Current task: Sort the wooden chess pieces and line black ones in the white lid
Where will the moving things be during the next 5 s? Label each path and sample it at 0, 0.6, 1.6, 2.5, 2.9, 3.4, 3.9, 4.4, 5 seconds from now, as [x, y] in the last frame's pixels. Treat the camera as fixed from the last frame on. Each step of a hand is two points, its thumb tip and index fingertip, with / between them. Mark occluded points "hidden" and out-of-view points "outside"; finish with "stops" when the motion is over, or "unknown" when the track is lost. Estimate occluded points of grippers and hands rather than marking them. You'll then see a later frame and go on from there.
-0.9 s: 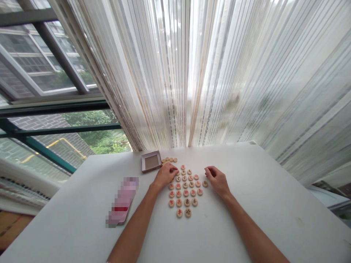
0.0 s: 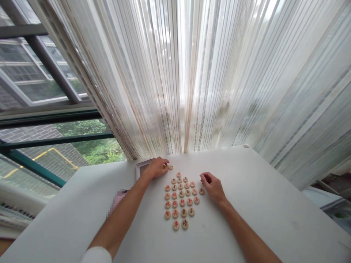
wooden chess piece with black character: [166, 166] [167, 165] [174, 203] [173, 206] [175, 206] [175, 205] [154, 186] [175, 205] [177, 206]
left hand: [167, 169]/[170, 163] [173, 165]/[173, 162] [174, 212]/[173, 205] [174, 215]/[171, 209] [174, 209]/[175, 204] [175, 211]/[176, 201] [153, 190]/[153, 184] [175, 210]/[176, 201] [177, 212]/[178, 202]
right hand: [201, 175]/[200, 178] [202, 174]/[201, 177] [179, 213]/[171, 206] [178, 215]/[171, 208] [178, 212]/[173, 204] [181, 209]/[173, 199] [187, 197]/[182, 189] [178, 209]/[174, 204] [178, 210]/[176, 204]

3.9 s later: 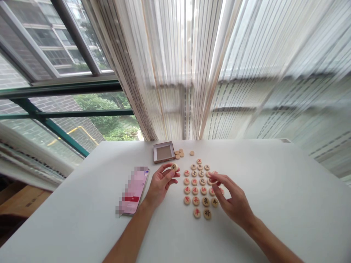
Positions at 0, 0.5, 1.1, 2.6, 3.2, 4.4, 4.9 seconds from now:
wooden chess piece with black character: [175, 167] [200, 192] [201, 193] [203, 194] [199, 190] [200, 191] [203, 195]
left hand: [175, 171]/[174, 166] [201, 197]/[201, 188] [202, 199]/[202, 189] [200, 199]/[202, 190] [197, 193]/[199, 188] [201, 199]/[200, 187] [203, 204]/[203, 192]
right hand: [215, 186]/[210, 175] [204, 197]/[200, 190] [204, 197]/[201, 191] [207, 190]/[204, 192] [204, 195]/[199, 186] [205, 192]/[201, 188] [203, 194]/[203, 195]

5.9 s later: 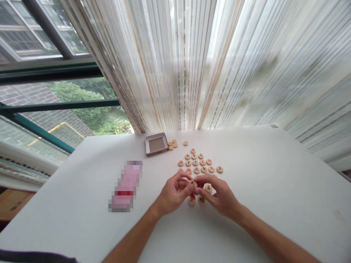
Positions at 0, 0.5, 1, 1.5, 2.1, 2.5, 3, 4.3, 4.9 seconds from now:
wooden chess piece with black character: [193, 183] [193, 185] [195, 181] [196, 184] [195, 185] [179, 146] [179, 154] [180, 156] [180, 157]
left hand: [194, 186]/[193, 181] [191, 179]/[192, 182] [196, 187]/[194, 179] [199, 192]/[197, 182] [199, 193]/[197, 183] [184, 150]/[178, 145] [183, 153]/[180, 152] [182, 161]/[181, 153] [181, 155]/[181, 153]
right hand: [196, 189]/[194, 182] [196, 190]/[194, 183] [201, 182]/[196, 179] [197, 185]/[198, 184] [198, 183]/[198, 186] [220, 157]/[218, 154] [228, 149]/[227, 149] stops

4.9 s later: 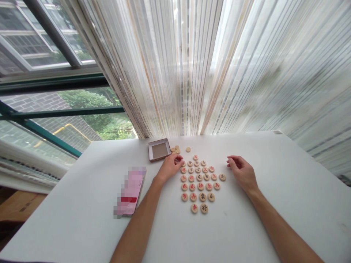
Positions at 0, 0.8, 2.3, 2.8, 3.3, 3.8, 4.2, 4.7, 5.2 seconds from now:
wooden chess piece with red character: [188, 150] [188, 150] [188, 150] [188, 149] [201, 169] [205, 177] [215, 170] [214, 170] [212, 176]
left hand: [183, 161]/[183, 160] [175, 152]/[176, 148] [182, 151]/[182, 147] [192, 149]/[192, 147] [202, 169]/[205, 165] [200, 175]/[202, 172] [178, 170]/[186, 163] [177, 171]/[186, 164] [186, 173]/[190, 167]
right hand: [229, 158]/[228, 158] [229, 158]/[228, 158] [229, 158]/[228, 158] [229, 158]/[228, 158] [216, 179]/[215, 170] [211, 183]/[208, 178] [218, 174]/[216, 168] [217, 173]/[216, 167] [212, 180]/[212, 172]

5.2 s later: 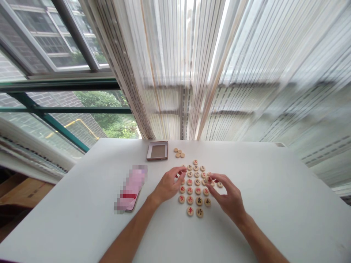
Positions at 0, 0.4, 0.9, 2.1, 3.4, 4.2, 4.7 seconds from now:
wooden chess piece with red character: [208, 180] [197, 190] [195, 190] [196, 191] [199, 195] [197, 192] [196, 189]
left hand: [185, 175]/[189, 170] [197, 191]/[196, 186] [196, 195]/[197, 187] [197, 197]/[198, 186] [197, 203]/[200, 191] [196, 198]/[197, 188] [195, 196]/[196, 186]
right hand: [209, 184]/[209, 176] [199, 197]/[197, 188] [199, 196]/[196, 187] [199, 193]/[196, 187] [198, 196]/[199, 194] [201, 192]/[198, 190] [199, 193]/[196, 186]

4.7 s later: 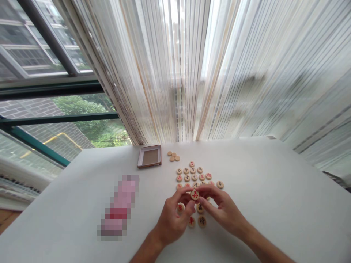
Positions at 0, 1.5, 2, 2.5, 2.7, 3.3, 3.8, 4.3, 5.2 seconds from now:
wooden chess piece with red character: [195, 194] [193, 196] [195, 199] [197, 201] [196, 200] [195, 196] [193, 199] [193, 197] [198, 202]
left hand: [194, 202]/[195, 190] [194, 201]/[194, 192] [196, 207]/[197, 194] [196, 209]/[199, 199] [195, 209]/[198, 197] [196, 204]/[196, 190] [195, 201]/[193, 196] [191, 198]/[193, 191] [198, 211]/[199, 198]
right hand: [199, 198]/[195, 191] [201, 199]/[195, 193] [200, 200]/[197, 198] [198, 200]/[201, 201] [200, 198]/[200, 201] [200, 199]/[196, 194] [198, 203]/[195, 199] [198, 201]/[195, 195] [197, 202]/[200, 202]

